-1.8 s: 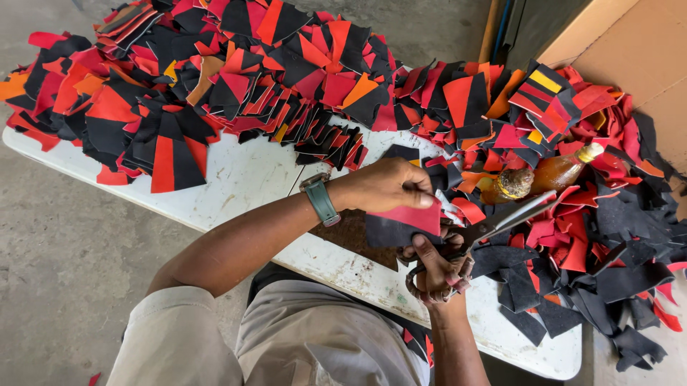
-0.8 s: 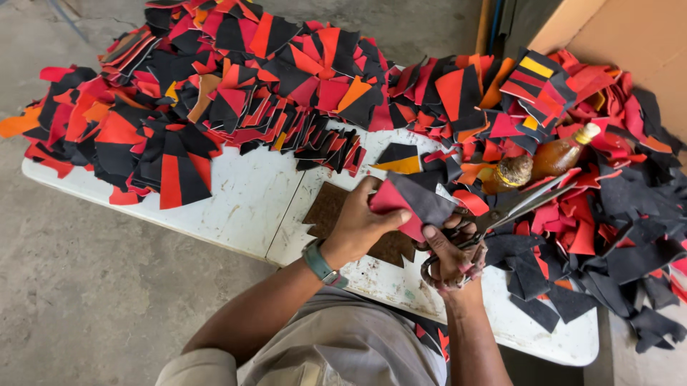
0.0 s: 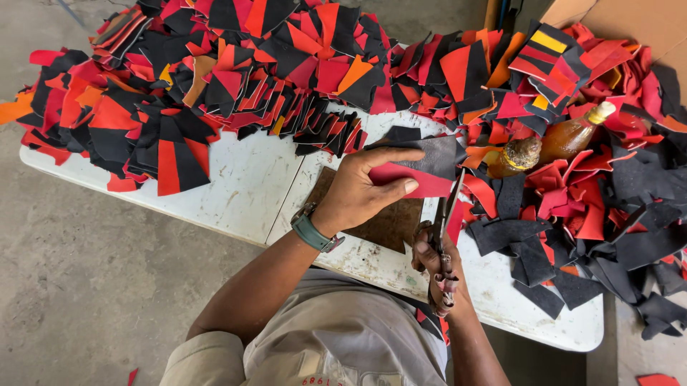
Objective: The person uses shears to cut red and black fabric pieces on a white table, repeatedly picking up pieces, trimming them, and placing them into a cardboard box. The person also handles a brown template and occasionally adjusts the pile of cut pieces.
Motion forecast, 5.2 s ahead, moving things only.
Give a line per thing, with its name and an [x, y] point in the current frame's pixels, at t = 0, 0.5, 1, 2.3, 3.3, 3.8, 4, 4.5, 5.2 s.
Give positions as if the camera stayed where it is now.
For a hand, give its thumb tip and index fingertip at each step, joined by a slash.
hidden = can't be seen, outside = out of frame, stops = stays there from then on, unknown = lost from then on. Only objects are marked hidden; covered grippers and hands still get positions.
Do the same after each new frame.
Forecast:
shears with wrapped handles: [442, 231] [440, 238] [435, 243] [443, 248] [449, 241] [482, 253] [491, 254] [458, 241] [464, 246]
crimson and black patchwork piece: [423, 168] [421, 176] [422, 178] [423, 201] [418, 205] [400, 205] [399, 208] [377, 221] [360, 205]
left hand: [414, 184]/[421, 156] [413, 191]/[421, 162] [413, 193]/[421, 165] [411, 213]/[422, 187] [410, 217]/[419, 192] [393, 213]/[396, 194] [390, 211]/[397, 194] [373, 218]/[371, 209] [355, 197]/[350, 189]
right hand: [418, 244]/[421, 249] [415, 242]/[416, 254] [413, 249]/[412, 258] [419, 240]/[416, 254] [435, 239]/[426, 251] [476, 272]/[492, 270] [478, 272]/[494, 277] [445, 261]/[453, 252] outside

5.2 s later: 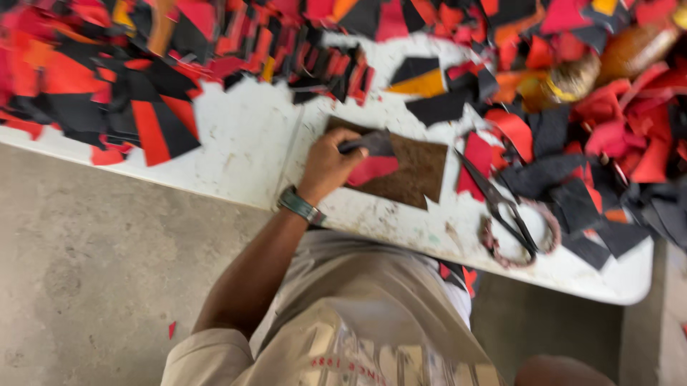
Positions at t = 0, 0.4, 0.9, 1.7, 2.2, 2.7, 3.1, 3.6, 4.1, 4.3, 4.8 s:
crimson and black patchwork piece: [371, 158] [372, 164] [382, 158] [383, 166] [378, 164] stops
brown template: [392, 166] [392, 166] [379, 189] [390, 173] stops
left hand: [365, 149]/[359, 140] [372, 157]/[373, 145] [368, 151]/[376, 143] [373, 161]/[372, 139] [367, 191]/[363, 139] [336, 187]/[328, 153] [346, 181]/[340, 166] [374, 225]/[373, 208] [372, 224]/[373, 206] [373, 223]/[372, 205] [378, 225]/[378, 212]
right hand: outside outside [428, 232]/[417, 193] [391, 236]/[388, 216] [424, 230]/[436, 206] [476, 225]/[490, 204] [540, 224]/[556, 215] outside outside outside outside

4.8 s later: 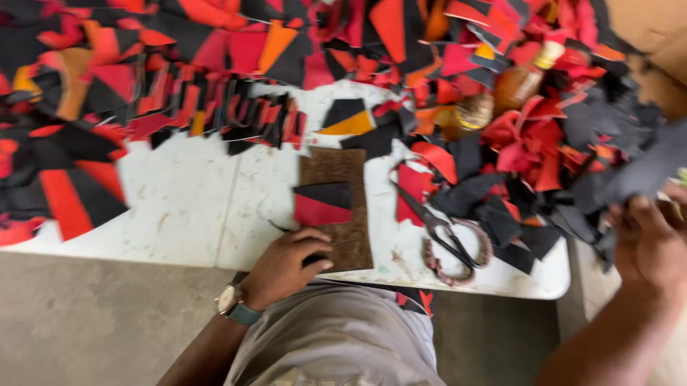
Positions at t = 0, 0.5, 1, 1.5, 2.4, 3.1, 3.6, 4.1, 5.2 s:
long black scrap: [644, 172] [574, 218] [487, 190] [421, 205] stops
small red scrap: hidden hidden hidden hidden hidden [549, 119] [567, 130] hidden hidden
left hand: [329, 264]/[328, 251] [326, 265]/[327, 252] [328, 266]/[329, 252] [326, 265]/[327, 252] [315, 269]/[317, 255] [451, 302]/[469, 268] [431, 291]/[446, 255] stops
right hand: [633, 206]/[651, 200] [565, 243]/[578, 244] [491, 206]/[504, 190] [449, 167]/[474, 144] [536, 172]/[563, 175] [486, 169]/[528, 126] [547, 154]/[558, 144] [590, 128]/[598, 111] [581, 163]/[581, 109]

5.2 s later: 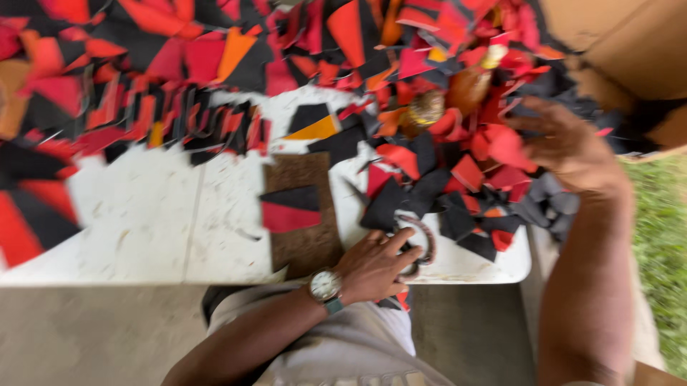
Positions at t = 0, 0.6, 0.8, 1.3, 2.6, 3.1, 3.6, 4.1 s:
crimson and black patchwork piece: [291, 210] [291, 210] [306, 209] [313, 212] [303, 209] stops
curved red scrap: [510, 148] [407, 172] [358, 186] [326, 210] [409, 174] stops
long tapered red scrap: hidden hidden hidden hidden [503, 139] [511, 122] [472, 160] [408, 213]
left hand: [400, 289]/[417, 253] [325, 222]/[322, 212] [309, 220]/[304, 203] [308, 223]/[317, 201] [305, 223]/[310, 195] stops
right hand: [529, 155]/[525, 105] [444, 186]/[428, 175] [374, 204]/[370, 189] [333, 225]/[338, 202] [501, 158]/[514, 144] [548, 132]/[551, 131] [496, 151]/[504, 138] [508, 138]/[518, 132]

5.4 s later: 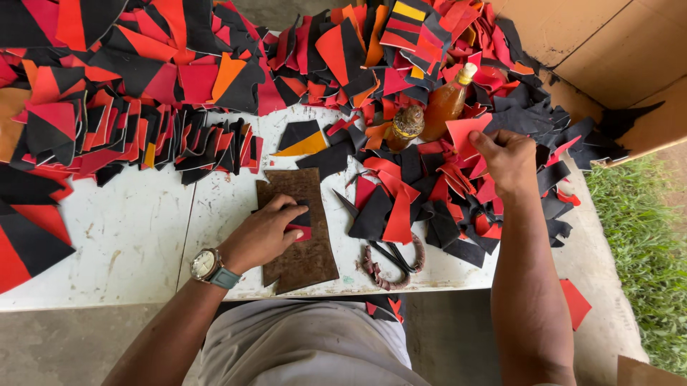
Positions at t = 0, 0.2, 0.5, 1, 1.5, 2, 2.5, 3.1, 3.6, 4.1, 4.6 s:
triangular red scrap: [467, 134] [451, 140] [376, 163] [350, 180] [359, 193] [377, 222] [413, 215] [376, 215] [349, 156] [369, 167] [412, 187]
rectangular black scrap: hidden hidden hidden hidden hidden hidden hidden hidden hidden [467, 118] [495, 124]
left hand: [298, 235]/[304, 209] [299, 234]/[304, 208] [342, 204]/[334, 170] [333, 176]/[332, 173] [343, 212]/[336, 212] [365, 208]/[372, 206] [405, 201]/[402, 194] [368, 205]/[375, 186] [336, 148]/[338, 135] [354, 161]/[353, 156] [400, 178]/[398, 172]
right hand: [474, 135]/[481, 153] [458, 138]/[460, 147] [387, 164]/[395, 172] [363, 207]/[368, 176] [385, 185]/[389, 165] [377, 240]/[384, 226] [502, 181]/[509, 180] [442, 159]/[439, 151] [439, 162]/[430, 145] [496, 146]/[492, 134] [492, 163]/[505, 156]

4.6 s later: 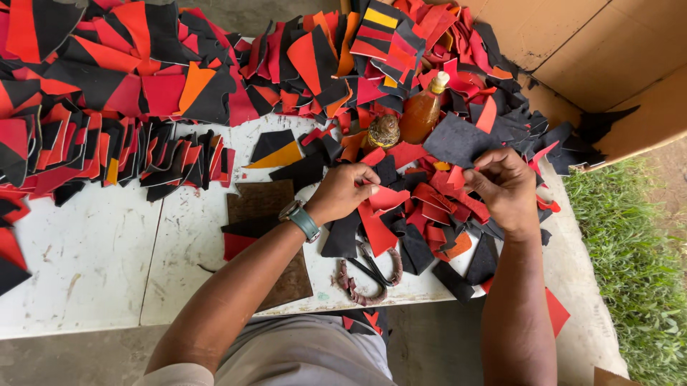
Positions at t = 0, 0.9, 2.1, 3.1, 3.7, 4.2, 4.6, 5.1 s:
crimson and black patchwork piece: [245, 238] [245, 238] [269, 245] [262, 241] [254, 239] [257, 238] [252, 237] [263, 227]
rectangular black scrap: [459, 142] hidden [318, 190] stops
narrow red strip: hidden [333, 200] [298, 230] [295, 228] [291, 222] [293, 221] [292, 228] [292, 228]
left hand: [376, 189]/[375, 183] [276, 228]/[277, 215] [273, 261]/[285, 243] [265, 246]/[278, 225] [240, 250]/[235, 201] [235, 268]/[223, 211] [233, 251]/[231, 217] [271, 258]/[284, 242]
right hand: [468, 173]/[480, 166] [346, 220]/[344, 206] [315, 237]/[317, 218] [297, 273]/[275, 244] [291, 285]/[261, 258] [295, 287]/[265, 261] [307, 287]/[294, 267] [306, 287]/[298, 252]

